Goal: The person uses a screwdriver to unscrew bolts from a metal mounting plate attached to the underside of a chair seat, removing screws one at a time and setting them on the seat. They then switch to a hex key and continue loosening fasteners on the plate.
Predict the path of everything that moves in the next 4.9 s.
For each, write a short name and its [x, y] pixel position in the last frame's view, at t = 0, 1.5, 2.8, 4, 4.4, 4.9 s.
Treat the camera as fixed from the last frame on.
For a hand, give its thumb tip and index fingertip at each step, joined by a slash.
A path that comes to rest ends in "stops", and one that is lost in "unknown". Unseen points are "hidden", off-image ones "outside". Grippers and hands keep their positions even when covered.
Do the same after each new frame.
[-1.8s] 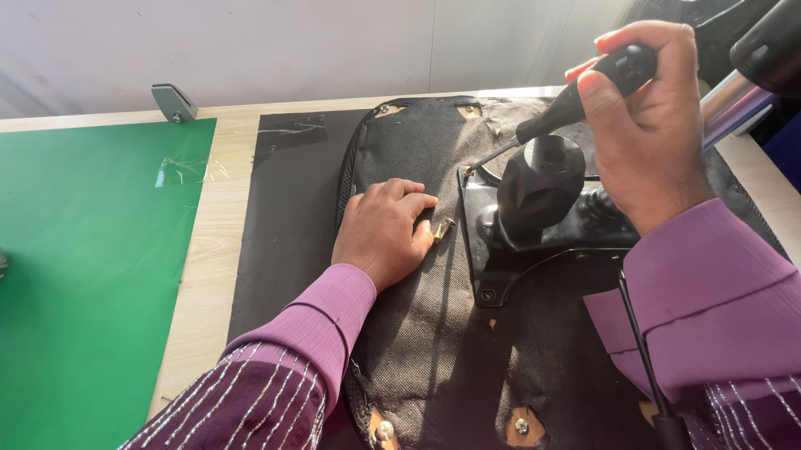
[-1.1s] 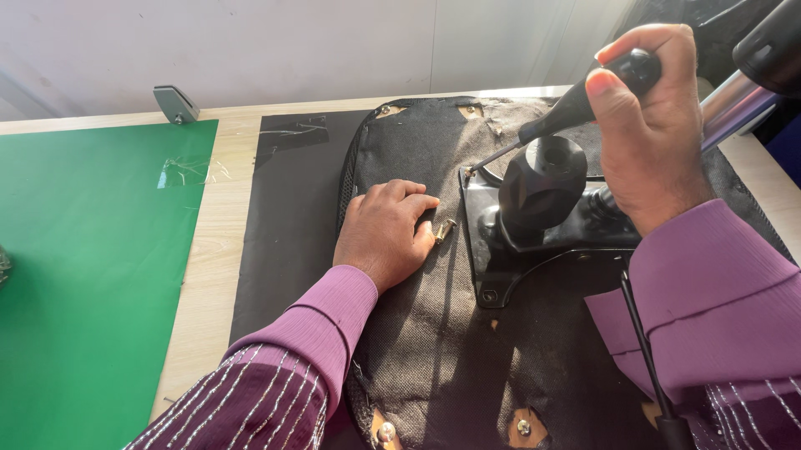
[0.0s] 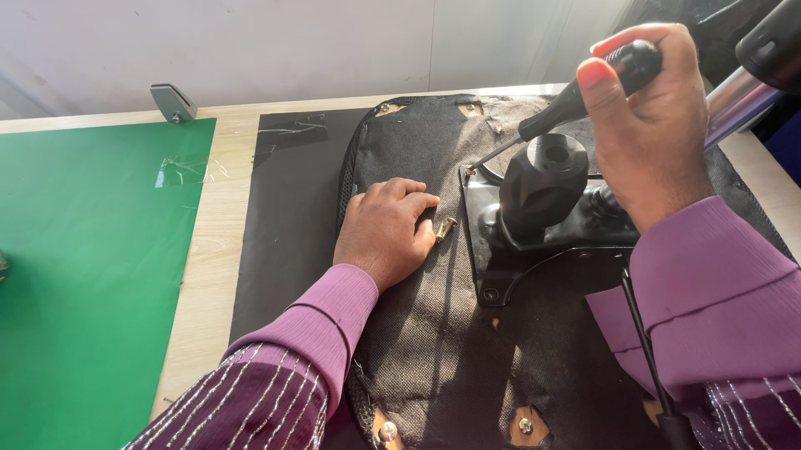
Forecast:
right hand: [584, 74]/[612, 63] [584, 84]/[629, 37] [581, 81]/[613, 49] [571, 86]/[606, 62] [573, 99]/[619, 57] [599, 83]/[624, 48]

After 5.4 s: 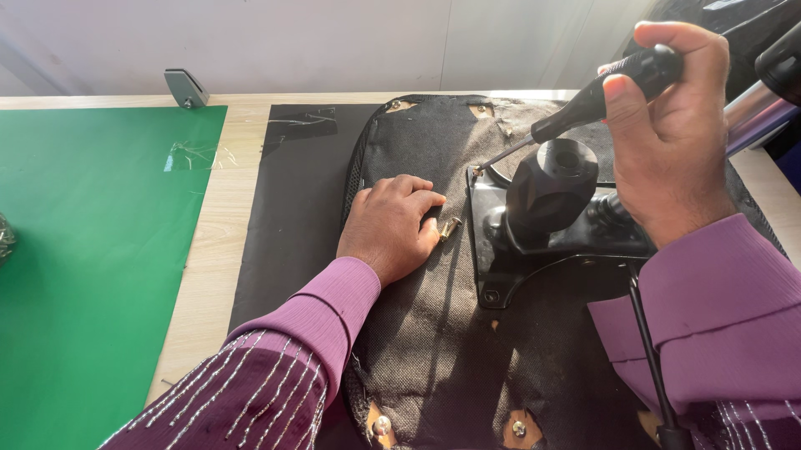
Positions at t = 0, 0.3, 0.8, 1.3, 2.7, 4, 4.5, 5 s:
black-handled screwdriver: [579, 111] [578, 113] [578, 114] [582, 112] [591, 271] [550, 263] [553, 260] [552, 255]
small metal screw: [477, 171] [477, 172] [478, 169] [480, 169] [486, 168] [486, 165] stops
left hand: [432, 219]/[438, 200] [432, 219]/[438, 199] [432, 220]/[438, 199] [434, 219]/[438, 199] [491, 175]/[489, 164] [489, 169]/[485, 160] stops
right hand: [610, 79]/[644, 41] [614, 82]/[639, 62] [600, 92]/[636, 63] [592, 89]/[645, 41] [675, 285]/[695, 276] [614, 301]/[634, 261] [616, 295]/[635, 249] [615, 287]/[620, 250]

